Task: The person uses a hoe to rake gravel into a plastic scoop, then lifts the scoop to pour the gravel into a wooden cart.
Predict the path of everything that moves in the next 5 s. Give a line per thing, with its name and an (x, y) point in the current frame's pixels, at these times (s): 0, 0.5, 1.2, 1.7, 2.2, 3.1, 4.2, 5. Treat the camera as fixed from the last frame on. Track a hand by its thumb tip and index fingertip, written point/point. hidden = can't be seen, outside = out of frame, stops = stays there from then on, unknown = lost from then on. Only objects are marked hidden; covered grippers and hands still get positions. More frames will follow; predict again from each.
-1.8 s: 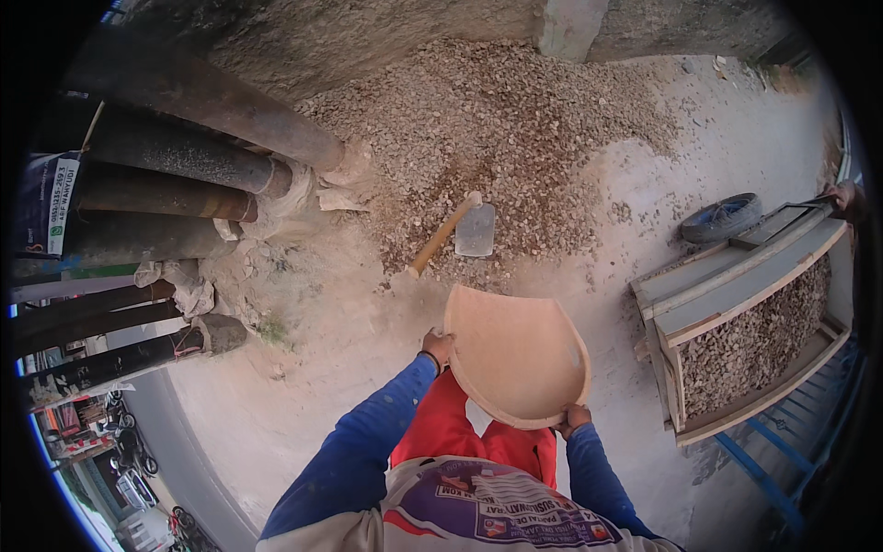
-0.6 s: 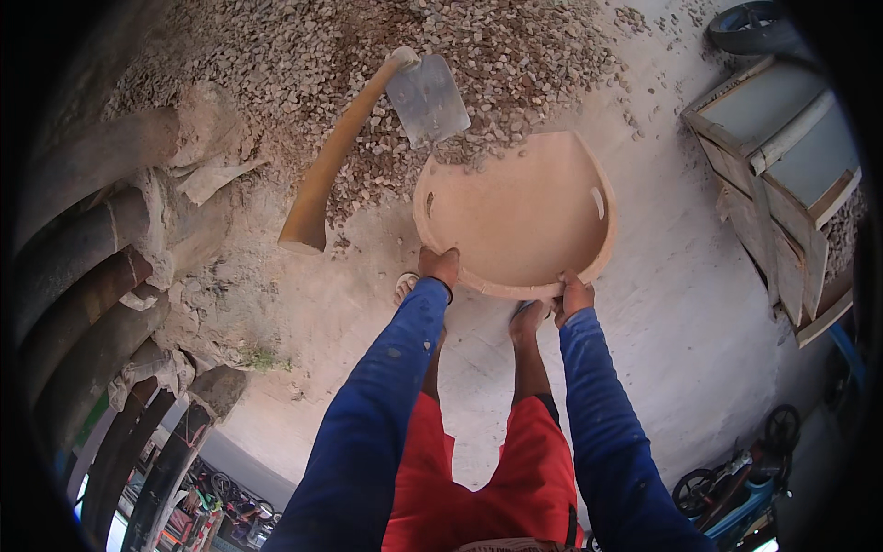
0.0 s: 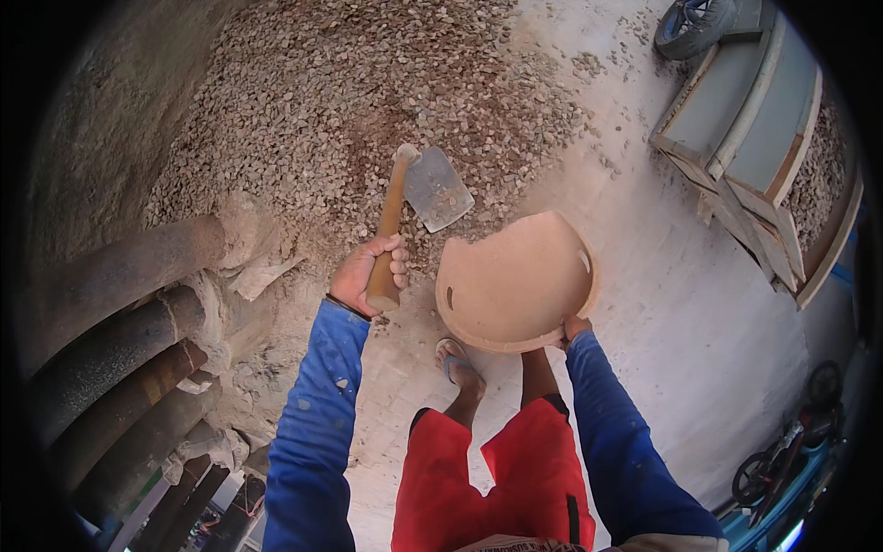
wooden-handled hoe: (396, 207) (459, 219) (605, 117) (505, 157) (520, 105) (452, 163) (524, 49) (454, 173)
left hand: (377, 231)/(402, 239) (513, 402)/(494, 375) (600, 155)/(597, 157) (504, 269)/(499, 271) (479, 271)/(469, 261) (459, 281)/(455, 284) (470, 96)/(464, 96) (446, 268)/(435, 256)
right hand: (562, 314)/(566, 315) (494, 313)/(476, 318) (584, 120)/(588, 126) (482, 185)/(485, 190) (470, 117)/(483, 120) (429, 154)/(447, 152) (502, 40)/(515, 45) (456, 167)/(470, 172)

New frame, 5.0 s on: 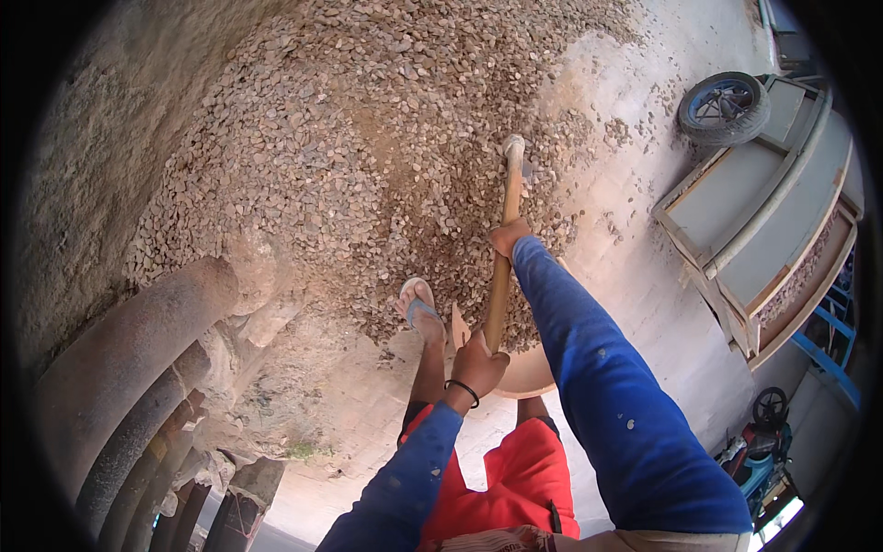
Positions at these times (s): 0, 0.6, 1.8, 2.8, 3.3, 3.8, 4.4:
wooden-handled hoe: (508, 228) (573, 343) (544, 244) (600, 260) (564, 287) (575, 368) (578, 145)
left hand: (519, 353)/(502, 333) (528, 475)/(514, 467) (542, 367)/(529, 355) (540, 314)/(538, 303) (518, 396)/(505, 378) (526, 487)/(512, 477) (531, 220)/(521, 206)
right hand: (516, 227)/(524, 230) (551, 379)/(564, 371) (530, 255)/(549, 248) (595, 250)/(595, 256) (533, 286)/(535, 292) (551, 395)/(562, 387) (562, 140)/(566, 146)

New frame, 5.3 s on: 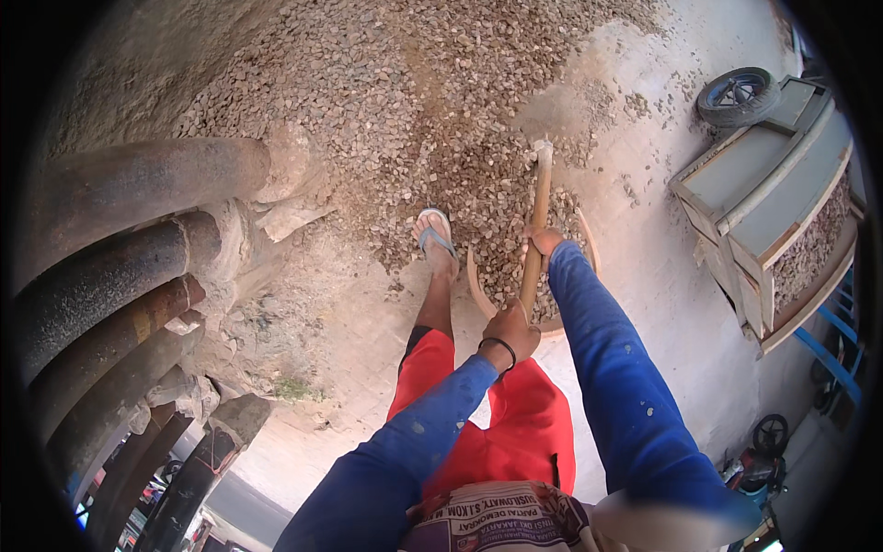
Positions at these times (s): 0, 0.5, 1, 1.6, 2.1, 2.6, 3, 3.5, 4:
peach plastic scoop: (530, 276) (530, 276) (530, 276) (529, 272) (535, 281) (534, 291) (536, 339) (645, 364) (725, 376)
wooden-handled hoe: (537, 228) (562, 335) (522, 132) (546, 118) stops
left hand: (536, 328)/(519, 310) (515, 461)/(505, 447) (521, 161)/(512, 151) (454, 267)/(447, 281) (484, 264)/(489, 268) (495, 288)/(498, 297) (486, 352)/(492, 365) (652, 427)/(636, 437) (767, 371)/(750, 372)
right hand: (527, 227)/(528, 234) (538, 365)/(542, 365) (562, 199)/(559, 203) (605, 277)/(611, 282) (596, 256)/(594, 264) (589, 284)/(587, 290) (613, 336)/(607, 337) (732, 416)/(715, 421) (757, 438)/(743, 440)

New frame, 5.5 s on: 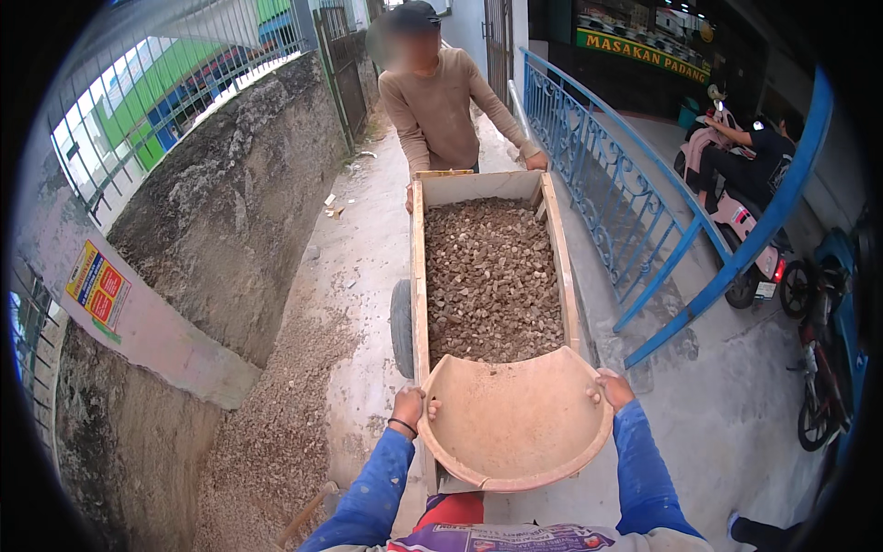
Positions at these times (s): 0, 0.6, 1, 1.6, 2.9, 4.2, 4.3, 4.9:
peach plastic scoop: (513, 417) (495, 549) outside outside outside stops
wooden-handled hoe: (310, 511) (310, 511) (310, 511) (310, 511) (341, 523) (325, 523) (338, 530) (343, 519)
left hand: (419, 393)/(426, 390) outside outside outside outside outside outside outside
right hand: (596, 379)/(589, 374) (566, 499)/(555, 496) (457, 543)/(459, 530) outside (347, 541)/(350, 545) (315, 525)/(316, 527) (329, 532)/(331, 534) (321, 540)/(324, 536)

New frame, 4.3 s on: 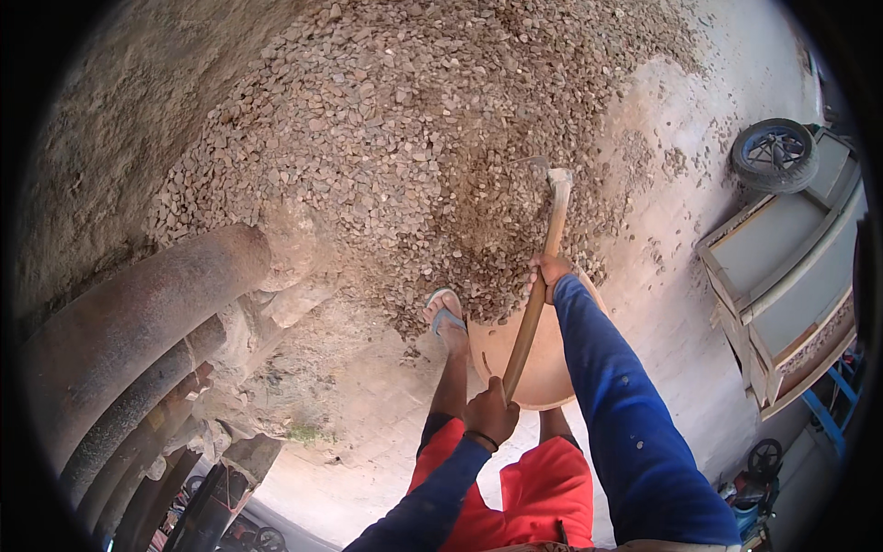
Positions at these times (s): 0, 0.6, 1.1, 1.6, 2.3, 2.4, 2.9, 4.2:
wooden-handled hoe: (546, 262) (589, 257) (519, 110) (512, 238) (627, 208) (632, 166) (557, 198) (636, 291)
left hand: (511, 402)/(498, 388) (535, 413)/(522, 407) (469, 280)/(457, 265) (511, 398)/(504, 392) (565, 327)/(559, 316) (584, 263)/(578, 252) (527, 311)/(514, 297) (617, 375)/(611, 375)
right hand: (533, 256)/(534, 262) (568, 293)/(579, 286) (491, 113)/(505, 117) (493, 247)/(506, 246) (617, 217)/(625, 218) (628, 169)/(636, 171) (556, 199)/(567, 205) (634, 293)/(637, 297)

